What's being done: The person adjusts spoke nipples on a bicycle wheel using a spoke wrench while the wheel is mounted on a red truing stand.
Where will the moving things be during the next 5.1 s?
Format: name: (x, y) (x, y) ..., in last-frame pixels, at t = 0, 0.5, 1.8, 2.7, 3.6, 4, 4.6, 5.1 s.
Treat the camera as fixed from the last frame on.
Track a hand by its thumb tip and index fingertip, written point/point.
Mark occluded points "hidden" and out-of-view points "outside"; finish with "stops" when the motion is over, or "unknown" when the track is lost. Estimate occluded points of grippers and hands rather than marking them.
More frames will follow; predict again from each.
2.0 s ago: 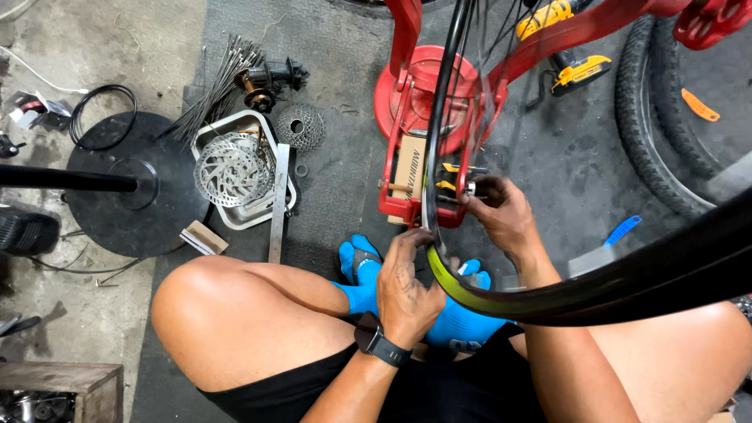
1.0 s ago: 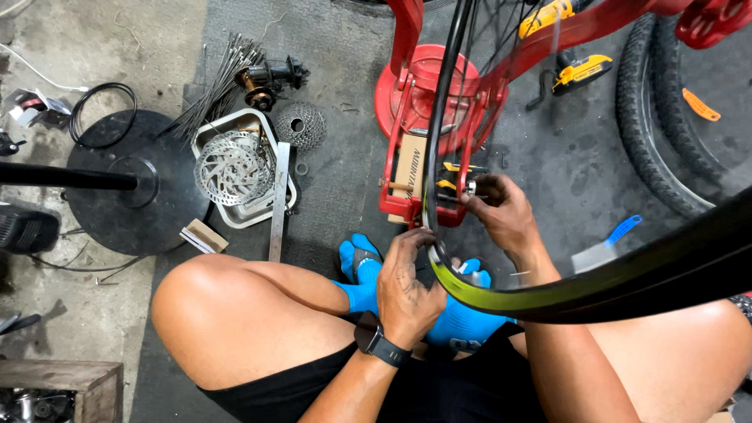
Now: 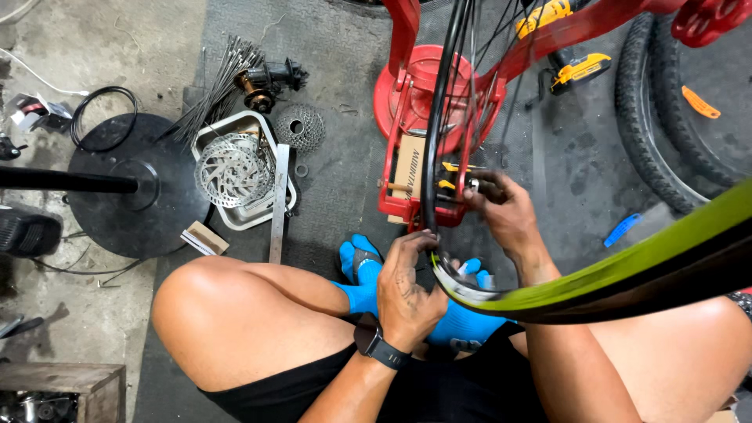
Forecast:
black bicycle wheel with green decals: (535, 165) (535, 166) (551, 157) (533, 162) (543, 158) (545, 161) (548, 149) (559, 130)
small silver spoke wrench: (471, 184) (476, 182) (481, 183) (444, 188) (432, 194) (454, 177) (443, 200) (435, 205)
left hand: (454, 261)/(435, 241) (451, 261)/(434, 241) (461, 261)/(438, 241) (451, 229)/(426, 192) (456, 236)/(417, 185) (457, 236)/(429, 198) (452, 233)/(429, 204) (451, 240)/(421, 186)
right hand: (469, 194)/(470, 175) (473, 192)/(473, 175) (475, 192)/(475, 176) (442, 195)/(440, 177) (442, 199)/(440, 191) (458, 177)/(463, 177) (442, 205)/(440, 187) (436, 212)/(427, 202)

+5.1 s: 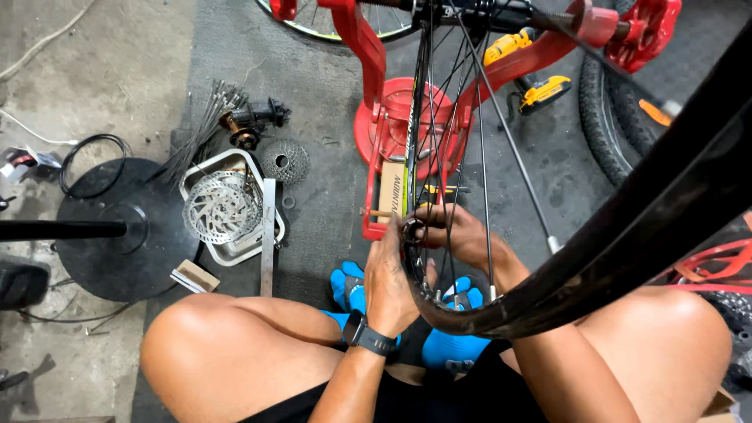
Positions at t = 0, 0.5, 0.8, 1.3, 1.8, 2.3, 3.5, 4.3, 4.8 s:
black bicycle wheel with green decals: (515, 153) (509, 151) (510, 154) (505, 153) (506, 162) (508, 161) (506, 159) (508, 160) (511, 169)
small silver spoke wrench: (414, 229) (414, 223) (411, 227) (413, 214) (418, 218) (411, 222) (429, 208) (411, 224) (403, 209)
left hand: (428, 263)/(395, 213) (427, 261)/(408, 231) (426, 260)/(399, 222) (435, 262)/(398, 215) (428, 255)/(403, 223) (424, 259)/(388, 208) (430, 253)/(404, 221) (426, 261)/(400, 213) (438, 268)/(408, 233)
right hand: (414, 235)/(406, 226) (418, 216)/(408, 226) (421, 239)/(405, 228) (413, 227)/(408, 212) (421, 231)/(416, 212) (410, 227)/(407, 220) (430, 222)/(436, 208) (419, 228)/(409, 220) (410, 211)/(405, 207)

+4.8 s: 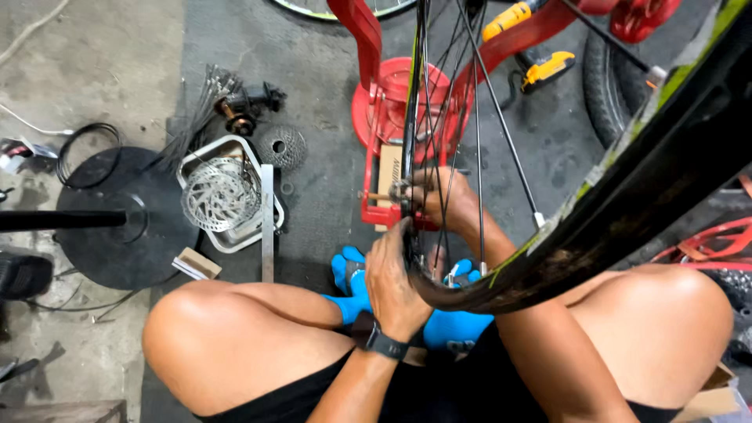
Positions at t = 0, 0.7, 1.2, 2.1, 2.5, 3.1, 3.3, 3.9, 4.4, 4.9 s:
black bicycle wheel with green decals: (511, 147) (505, 144) (504, 149) (508, 144) (511, 143) (517, 150) (512, 150) (509, 144) (509, 81) (504, 48)
small silver spoke wrench: (403, 192) (418, 201) (410, 207) (410, 202) (412, 206) (418, 199) (428, 176) (411, 198) stops
left hand: (438, 249)/(407, 215) (424, 233)/(400, 204) (422, 243)/(401, 200) (425, 243)/(404, 215) (425, 245)/(389, 192) (430, 240)/(405, 200) (438, 244)/(405, 205) (426, 237)/(399, 202) (426, 239)/(404, 199) (413, 243)/(403, 211)
right hand: (409, 194)/(405, 190) (417, 209)/(416, 190) (427, 213)/(416, 199) (408, 213)/(406, 205) (407, 216)/(398, 209) (416, 215)/(406, 202) (425, 191)/(431, 164) (409, 210)/(413, 195) (423, 211)/(408, 191) (406, 212)/(413, 216)

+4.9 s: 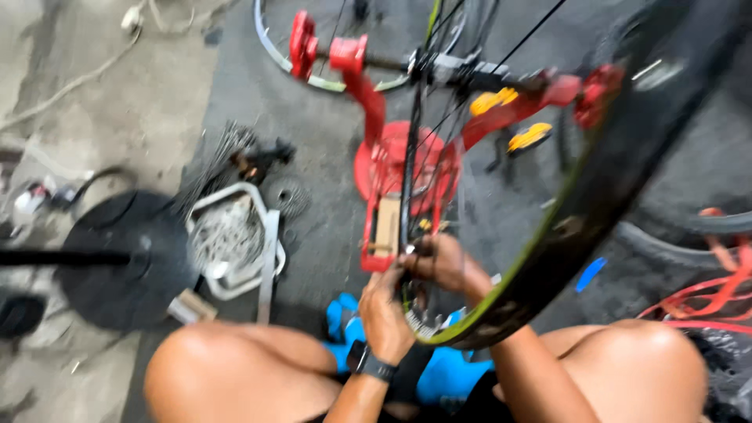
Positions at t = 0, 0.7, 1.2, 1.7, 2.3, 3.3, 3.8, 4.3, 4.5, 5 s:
black bicycle wheel with green decals: (488, 129) (475, 80) (481, 82) (478, 127) (485, 151) (468, 81) (469, 81) (470, 81) (474, 77) (488, 82)
small silver spoke wrench: (409, 250) (413, 255) (415, 260) (434, 248) (422, 250) (408, 252) (407, 253) (406, 254) (406, 254) (418, 247)
left hand: (411, 291)/(402, 260) (404, 272)/(399, 244) (417, 285)/(394, 246) (425, 282)/(396, 250) (423, 282)/(400, 253) (417, 287)/(391, 250) unknown
right hand: (404, 261)/(410, 266) (425, 267)/(410, 257) (402, 279)/(394, 258) (433, 262)/(435, 243) (417, 263)/(417, 248) (403, 265)/(408, 242) (422, 254)/(424, 234) (404, 259)/(404, 243) (402, 251)/(403, 239) (408, 226)/(408, 220)

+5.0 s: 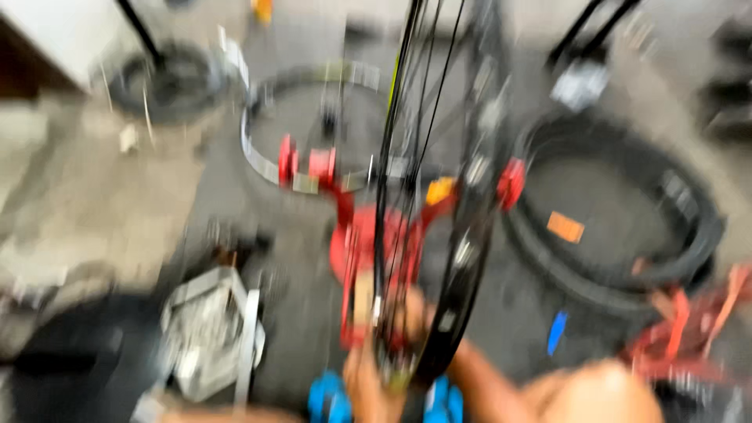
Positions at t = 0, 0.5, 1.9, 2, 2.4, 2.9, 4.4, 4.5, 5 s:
black bicycle wheel with green decals: (429, 188) (431, 233) (439, 262) (440, 260) (442, 271) (441, 270) (436, 249) (435, 252) (438, 256)
right hand: (378, 305)/(378, 300) (396, 327)/(396, 317) (384, 333)/(369, 330) (380, 331)/(370, 328) (397, 330)/(399, 328) (386, 338)/(382, 321) (378, 335)/(383, 336) (383, 338)/(376, 332) (380, 338)/(377, 322)

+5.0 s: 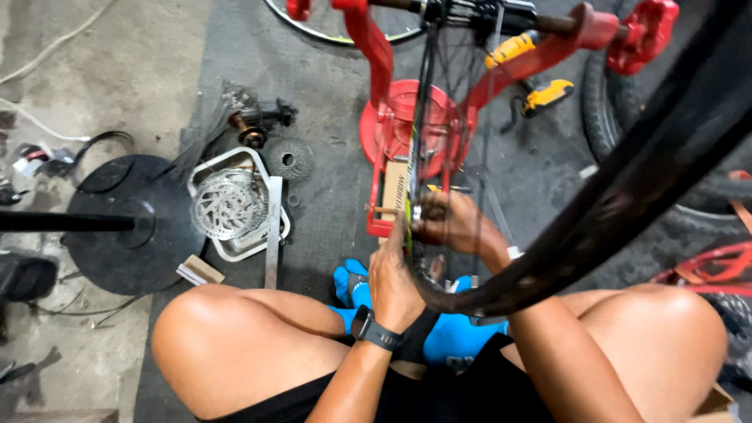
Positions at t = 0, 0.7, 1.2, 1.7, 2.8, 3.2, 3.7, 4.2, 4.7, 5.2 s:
black bicycle wheel with green decals: (505, 135) (501, 140) (504, 136) (504, 135) (505, 156) stops
small silver spoke wrench: (417, 213) (419, 217) (415, 223) (412, 213) (420, 214) (413, 226) (416, 220) (419, 221) (432, 198) (420, 213)
left hand: (436, 261)/(400, 214) (429, 253)/(406, 224) (430, 262)/(406, 212) (435, 263)/(407, 227) (426, 251)/(406, 219) (428, 259)/(402, 209) (426, 259)/(411, 230) (425, 256)/(411, 223) (436, 257)/(409, 218) (431, 251)/(402, 217)
right hand: (414, 227)/(412, 209) (417, 228)/(418, 212) (421, 230)/(409, 219) (415, 214)/(408, 208) (416, 225)/(418, 209) (423, 232)/(412, 217) (414, 225)/(418, 229) (428, 214)/(419, 208) (424, 209)/(429, 187) (416, 225)/(416, 208)

